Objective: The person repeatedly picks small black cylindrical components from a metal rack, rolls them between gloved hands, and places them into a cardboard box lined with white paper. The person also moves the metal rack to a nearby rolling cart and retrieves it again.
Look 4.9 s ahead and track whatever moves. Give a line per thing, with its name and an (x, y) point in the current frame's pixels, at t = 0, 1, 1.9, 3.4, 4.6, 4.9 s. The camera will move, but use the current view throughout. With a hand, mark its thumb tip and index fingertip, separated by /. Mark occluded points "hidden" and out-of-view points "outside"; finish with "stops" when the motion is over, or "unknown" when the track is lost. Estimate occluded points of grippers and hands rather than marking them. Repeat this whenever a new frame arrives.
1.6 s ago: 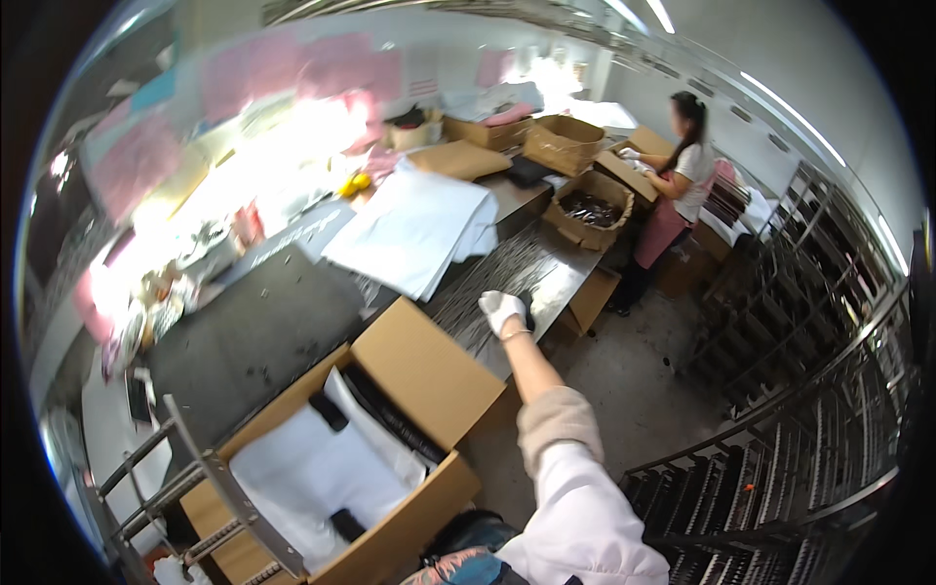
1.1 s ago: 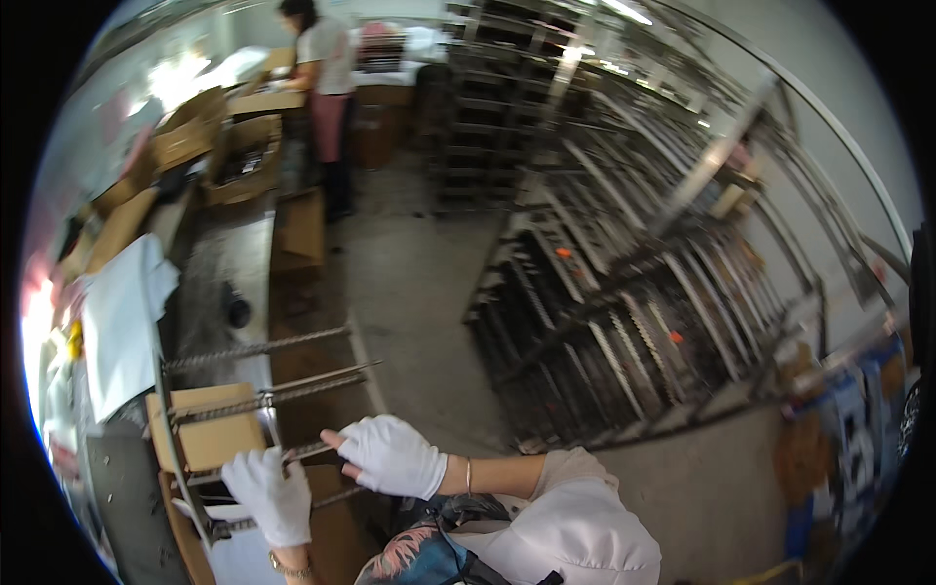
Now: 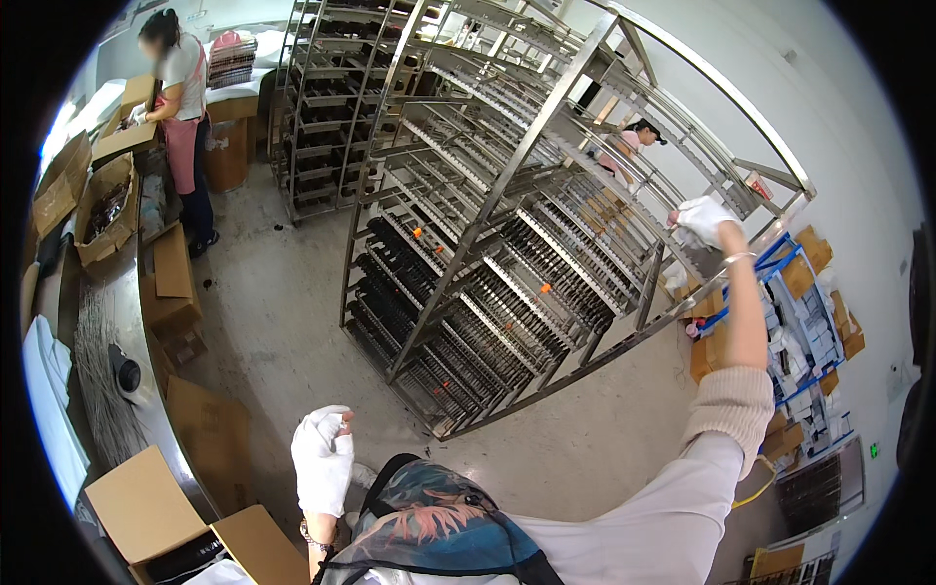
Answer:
left hand: (342, 430)/(346, 420) (254, 380)/(231, 382) unknown
right hand: (667, 212)/(681, 225) (366, 450)/(363, 431) unknown

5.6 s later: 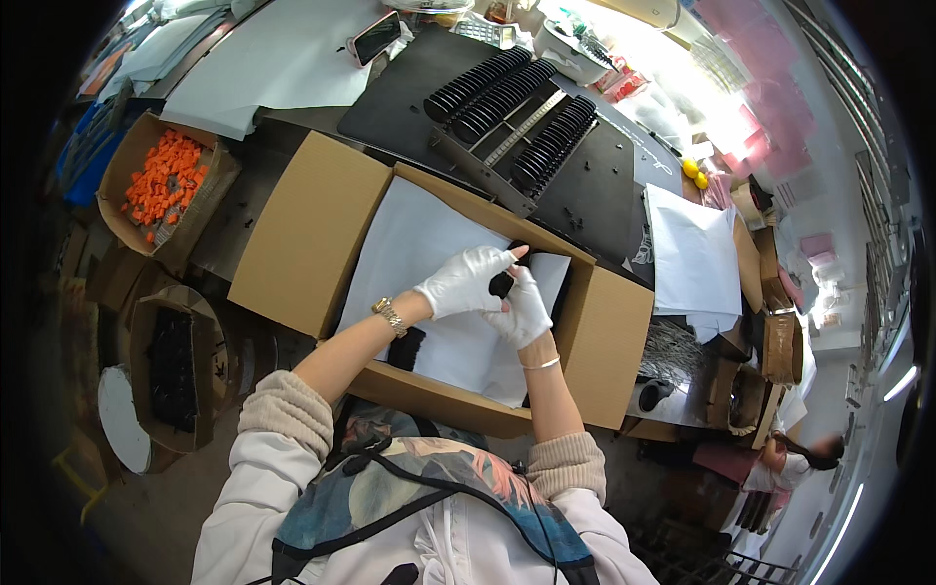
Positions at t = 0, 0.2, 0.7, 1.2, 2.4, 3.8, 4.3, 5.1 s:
bunch of black components: (505, 281) (470, 285) (417, 322) (414, 330) (414, 322) stops
bunch of black components: (505, 99) (505, 99) (505, 99) (505, 99) (496, 111) (474, 124) (469, 135) (468, 181)
white paper box liner: (446, 278) (446, 278) (446, 278) (452, 303) (463, 296) stops
left hand: (503, 308)/(519, 261) (478, 302)/(482, 273) (429, 310)/(431, 306) (425, 319)/(423, 318) (466, 144)/(453, 152) (473, 139)/(463, 142) (470, 139)/(461, 152) (448, 187)/(441, 145)
right hand: (509, 263)/(496, 257) (481, 288)/(476, 275) (458, 313)/(444, 310) (461, 224)/(450, 210) (556, 50)/(555, 54) (488, 91)/(494, 108) (476, 112)/(473, 121) (448, 200)/(456, 179)

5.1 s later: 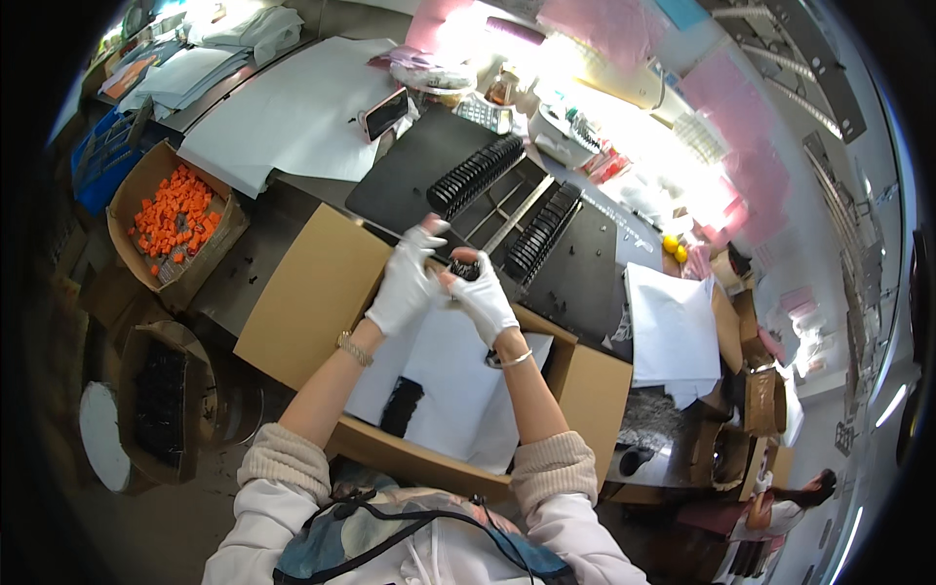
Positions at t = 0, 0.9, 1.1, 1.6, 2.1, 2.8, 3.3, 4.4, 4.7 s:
bunch of black components: (464, 268) (424, 363) (416, 375) stops
bunch of black components: (543, 230) (543, 230) (543, 230) (543, 230) (543, 230) (541, 237) (533, 244) (521, 258) (515, 262)
left hand: (446, 272)/(441, 232) (410, 332)/(415, 327) (418, 359)/(420, 355) (415, 380)/(414, 364) (517, 257)/(522, 230) (589, 182)/(568, 193) (588, 196)/(566, 189) (557, 233)/(542, 233) (542, 250)/(526, 246)
right hand: (445, 284)/(453, 264) (429, 365)/(439, 343) (447, 366)/(436, 363) (414, 401)/(415, 410) (502, 280)/(533, 270) (487, 285)/(518, 273) (493, 285)/(521, 274) (491, 270)/(503, 269) (487, 263)/(497, 261)

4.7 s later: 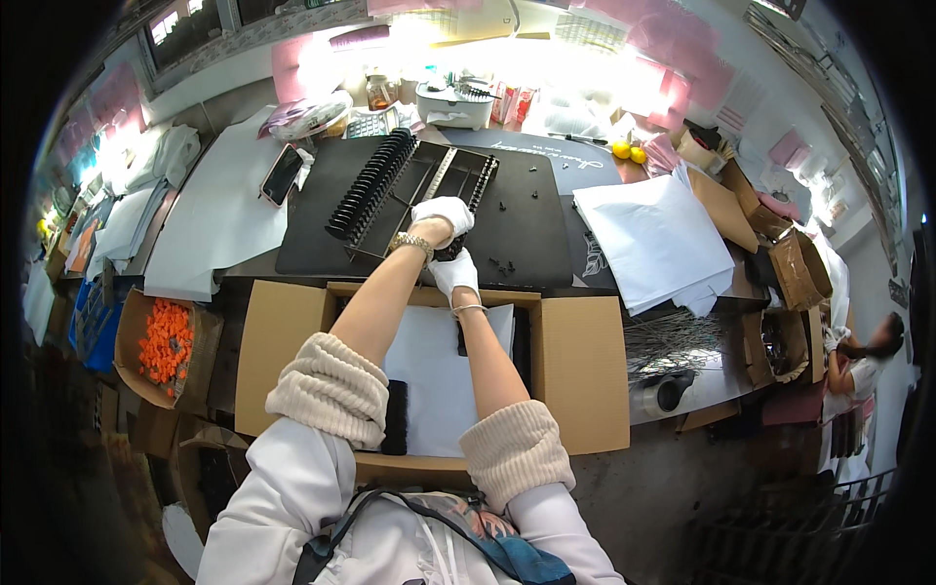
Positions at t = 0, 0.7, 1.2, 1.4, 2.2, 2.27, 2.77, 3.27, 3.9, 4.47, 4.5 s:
metal rack with notched rails: (427, 193) (427, 193) (427, 193) (427, 193) (427, 193) (427, 193) (428, 209) (461, 201) stops
bunch of black components: (449, 246) (433, 258) (424, 395) (435, 386) (474, 357) stops
bunch of black components: (369, 183) (369, 183) (369, 183) (369, 183) (369, 183) (369, 183) (369, 183) (369, 183) (400, 216) (403, 227) (403, 229)
left hand: (468, 222)/(455, 225) (431, 237)/(429, 238) (432, 374)/(437, 369) (446, 384)/(442, 374) (469, 350)/(466, 340) (469, 348)/(462, 337) (324, 260)/(312, 243) (409, 201)/(384, 186) (395, 122)/(395, 134) (421, 169)/(410, 181) (420, 175)/(410, 187)
right hand: (428, 259)/(440, 252) (449, 247)/(472, 239) (428, 390)/(432, 354) (447, 391)/(441, 387) (484, 361)/(492, 338) (486, 353)/(492, 334) (417, 220)/(435, 210) (463, 213)/(475, 223) stops

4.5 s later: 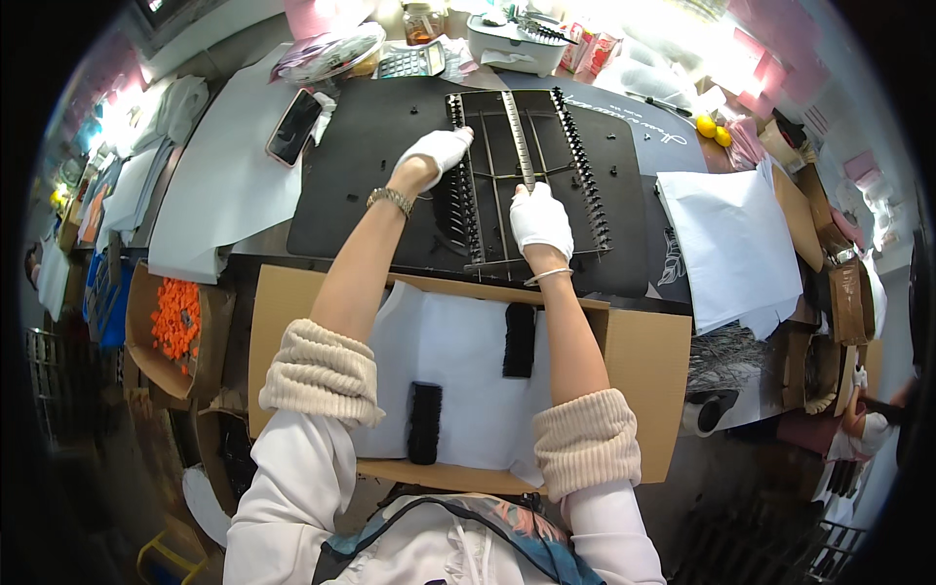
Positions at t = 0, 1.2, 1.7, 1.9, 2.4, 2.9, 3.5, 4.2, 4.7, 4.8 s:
metal rack with notched rails: (525, 175) (535, 228) stops
bunch of black components: (446, 196) (450, 238) (461, 221) (462, 221) (464, 367) (514, 500) (543, 508) (530, 524) (534, 536) (528, 515)
left hand: (471, 131)/(457, 142) (479, 229)/(473, 227) (480, 245)/(469, 224) (474, 243)/(468, 225) (482, 382)/(482, 363) (514, 522)/(528, 507) (562, 518)/(570, 505) (522, 547)/(526, 532) (523, 548)/(539, 530) (525, 539)/(545, 523)
right hand: (522, 187)/(535, 200) (445, 262)/(481, 233) (450, 270)/(484, 234) (519, 263)/(528, 250) (536, 354)/(540, 352) (506, 485)/(516, 477) (533, 537)/(559, 497) (537, 522)/(539, 507) (556, 526)/(564, 524) (580, 523)/(588, 521)

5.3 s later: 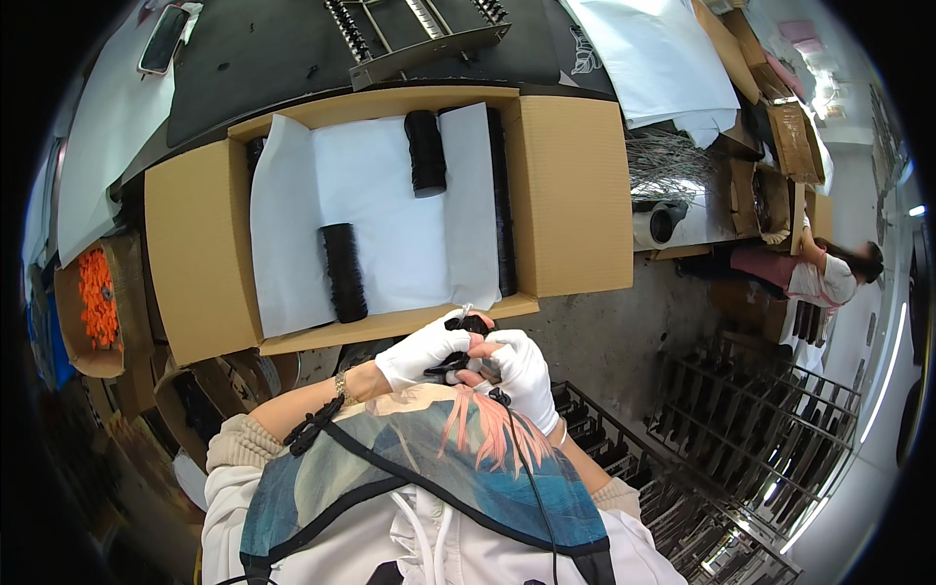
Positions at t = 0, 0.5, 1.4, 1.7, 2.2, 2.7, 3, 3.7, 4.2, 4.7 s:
metal rack with notched rails: (420, 37) (420, 37) (420, 37) (420, 37) (420, 37) (420, 37) (420, 37) outside outside outside
bunch of black components: (467, 339) (476, 348) (436, 293) (423, 273) (438, 199) (440, 193) (437, 200) hidden hidden hidden
left hand: (478, 340)/(489, 327) (471, 332)/(491, 331) (455, 311)/(453, 275) (443, 276)/(430, 230) (397, 181)/(403, 169) (424, 182)/(423, 167) (379, 166)/(385, 158) (281, 69)/(334, 60) outside/(288, 6) (290, 4)/(300, 9)
right hand: (460, 375)/(473, 358) (492, 348)/(490, 329) (479, 286)/(470, 272) (435, 277)/(418, 273) (449, 206)/(440, 172) (446, 175)/(442, 151) (501, 158)/(494, 135) outside unknown

